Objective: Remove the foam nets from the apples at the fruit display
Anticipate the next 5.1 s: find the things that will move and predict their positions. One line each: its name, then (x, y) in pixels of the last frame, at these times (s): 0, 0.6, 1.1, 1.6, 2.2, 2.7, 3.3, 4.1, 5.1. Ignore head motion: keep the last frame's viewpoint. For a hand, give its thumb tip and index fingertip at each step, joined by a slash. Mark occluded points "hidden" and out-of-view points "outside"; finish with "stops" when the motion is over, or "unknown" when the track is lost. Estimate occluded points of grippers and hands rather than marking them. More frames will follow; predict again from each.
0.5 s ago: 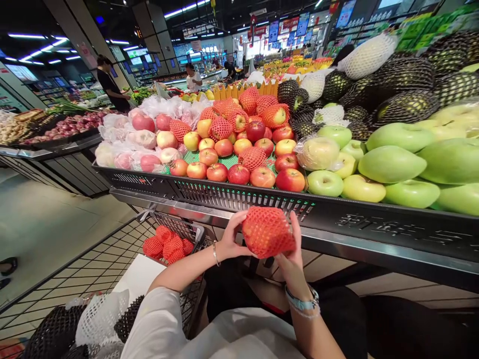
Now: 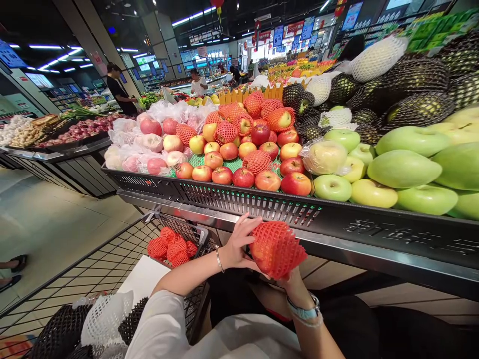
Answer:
large red-yellow apple: (272, 249) (278, 247) (214, 167) (189, 151) (195, 152) stops
red foam net: (278, 249) (283, 247) (223, 166) (192, 149) (198, 152) (198, 153) (199, 153) (193, 157) (193, 157)
red foam net: hidden hidden hidden hidden hidden hidden hidden (169, 245) (219, 225)
left hand: (266, 278)/(256, 241) (276, 283)/(271, 232) (228, 187)/(203, 149) (193, 155)/(184, 144) (200, 163)/(200, 145) (194, 149)/(196, 141) (200, 163)/(201, 147) (178, 239)/(174, 236) (204, 238)/(211, 226)
right hand: (273, 271)/(270, 251) (279, 266)/(283, 236) (286, 267)/(273, 230) (311, 268)/(300, 251) (297, 260)/(285, 251) (286, 255)/(275, 248) (288, 253)/(277, 247) (277, 254)/(267, 250) (278, 260)/(269, 252)

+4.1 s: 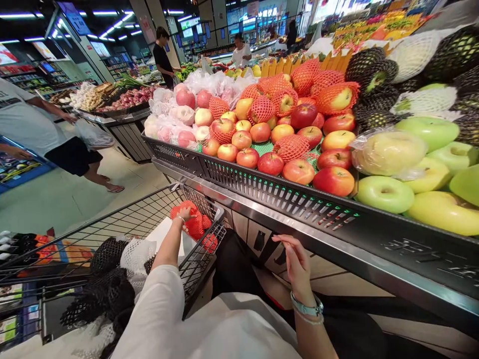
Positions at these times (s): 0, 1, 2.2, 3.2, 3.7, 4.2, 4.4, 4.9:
red apple: (227, 153) (227, 153) (227, 153) (213, 122) (287, 232) (287, 247) (285, 240) (288, 239)
red foam net: (187, 212) (235, 203) hidden (299, 247) (295, 249) (291, 251) (290, 243) (292, 244)
left hand: (196, 209)/(193, 206) (218, 213)/(227, 203) (252, 208)/(266, 201) (210, 128)/(214, 118) (280, 233)/(289, 219) (290, 247)/(297, 231) (290, 243)/(293, 224) (277, 215)/(301, 232)

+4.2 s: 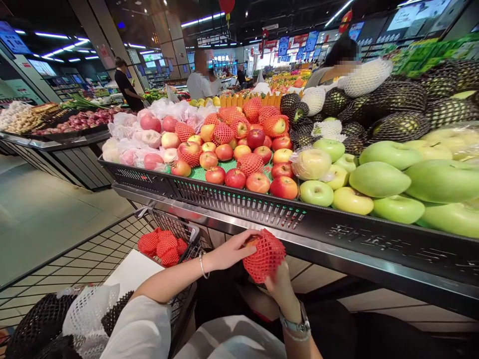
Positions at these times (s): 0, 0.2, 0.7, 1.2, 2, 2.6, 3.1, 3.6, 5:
red apple: (260, 253) (257, 247) (259, 245) (267, 253) (265, 262) (199, 164) (194, 166) stops
red foam net: (264, 256) (262, 249) (263, 249) (269, 255) (266, 262) (200, 164) (194, 166) stops
red foam net: hidden hidden hidden hidden hidden hidden hidden (162, 240) (242, 268)
left hand: (260, 252)/(266, 236) (260, 248)/(261, 230) (247, 225)/(269, 237) (254, 232)/(271, 244) (267, 278)/(279, 259) (201, 174)/(192, 140) (168, 173)/(159, 160) (176, 236)/(172, 233) (242, 268)/(252, 230)
right hand: (254, 262)/(256, 243) (257, 260)/(258, 243) (263, 277)/(280, 230) (257, 270)/(268, 240) (278, 250)/(274, 233) (266, 247)/(256, 243) (271, 248)/(261, 244) (266, 245)/(258, 241) (242, 263)/(243, 258)

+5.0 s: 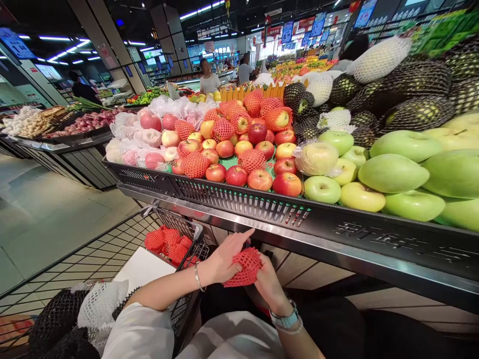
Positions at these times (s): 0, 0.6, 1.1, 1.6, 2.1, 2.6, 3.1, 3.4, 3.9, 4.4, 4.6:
small yellow-red apple: (178, 167) (178, 167) (178, 167) (176, 163) (175, 156) (170, 158) (211, 203) (252, 247) (254, 252) (251, 244) (252, 244)
red foam net: (243, 267) (263, 255) (275, 256) (273, 258) (271, 250) (270, 254) (270, 252) (273, 262) (262, 255) (261, 245) (255, 246)
left hand: (242, 269)/(254, 229) (255, 281)/(255, 272) (184, 174)/(178, 157) (183, 173)/(177, 163) (181, 172)/(177, 160) (177, 168)/(180, 149) unknown
right hand: (245, 262)/(245, 257) (267, 253)/(262, 235) (281, 258)/(276, 232) (280, 252)/(269, 235) (281, 245)/(269, 229) (280, 243)/(266, 231) (270, 246)/(263, 230) (247, 276)/(270, 236) (247, 265)/(244, 246) (274, 246)/(269, 249) (275, 251)/(272, 245)

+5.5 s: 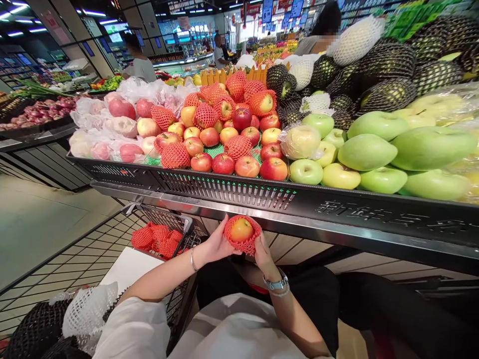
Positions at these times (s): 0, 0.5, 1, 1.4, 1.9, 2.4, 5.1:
large red-yellow apple: (168, 141) (168, 141) (168, 141) (168, 141) (168, 141) (168, 141) (178, 154)
red foam net: (165, 143) (165, 143) (165, 143) (165, 143) (165, 143) (165, 143) (188, 154)
small yellow-red apple: (241, 231) (238, 236) (240, 241) (238, 236) (238, 229) (239, 226) (216, 149)
red foam net: (242, 236) (240, 240) (242, 244) (240, 237) (241, 230) (250, 227) (277, 203)
left hand: (227, 215)/(249, 230) (233, 217)/(247, 228) (237, 220)/(246, 234) (239, 225)/(243, 222) (229, 213)/(247, 219) (237, 224)/(244, 215) (173, 160)/(168, 142)
right hand: (255, 235)/(247, 219) (246, 256)/(246, 219) (231, 261)/(244, 228) (233, 248)/(239, 220) (249, 243)/(253, 230) (264, 227)/(265, 229) (246, 228)/(275, 203)

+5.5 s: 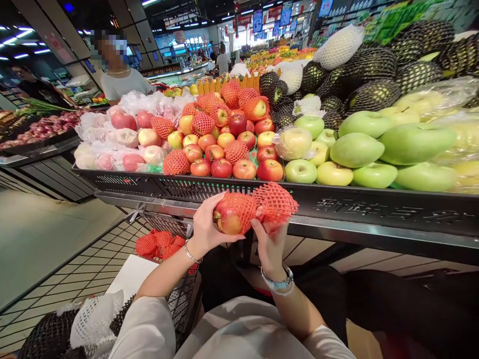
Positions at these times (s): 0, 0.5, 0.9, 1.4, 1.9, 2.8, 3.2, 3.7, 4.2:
large red-yellow apple: (231, 214) (228, 222) (179, 219) (204, 197) (206, 199) (220, 205) (225, 206) (224, 201) (222, 197)
red foam net: (241, 212) (245, 217) (251, 180) (238, 152) (252, 149) stops
red foam net: (275, 204) (269, 207) (292, 174) (274, 126) (246, 205) (227, 206) (223, 206) (219, 203) (219, 200)
left hand: (246, 237)/(226, 196) (238, 251)/(223, 203) (147, 233)/(190, 190) (174, 196)/(197, 185) (176, 199)/(197, 189) (196, 196)/(217, 192) (203, 197)/(217, 192) (204, 195)/(219, 188) (200, 194)/(226, 191)
right hand: (251, 217)/(271, 203) (253, 218)/(261, 211) (254, 183)/(273, 166) (274, 153)/(270, 158) (240, 216)/(238, 195) (232, 217)/(227, 198) (225, 220)/(215, 198) (224, 215)/(226, 186) (229, 210)/(227, 208)

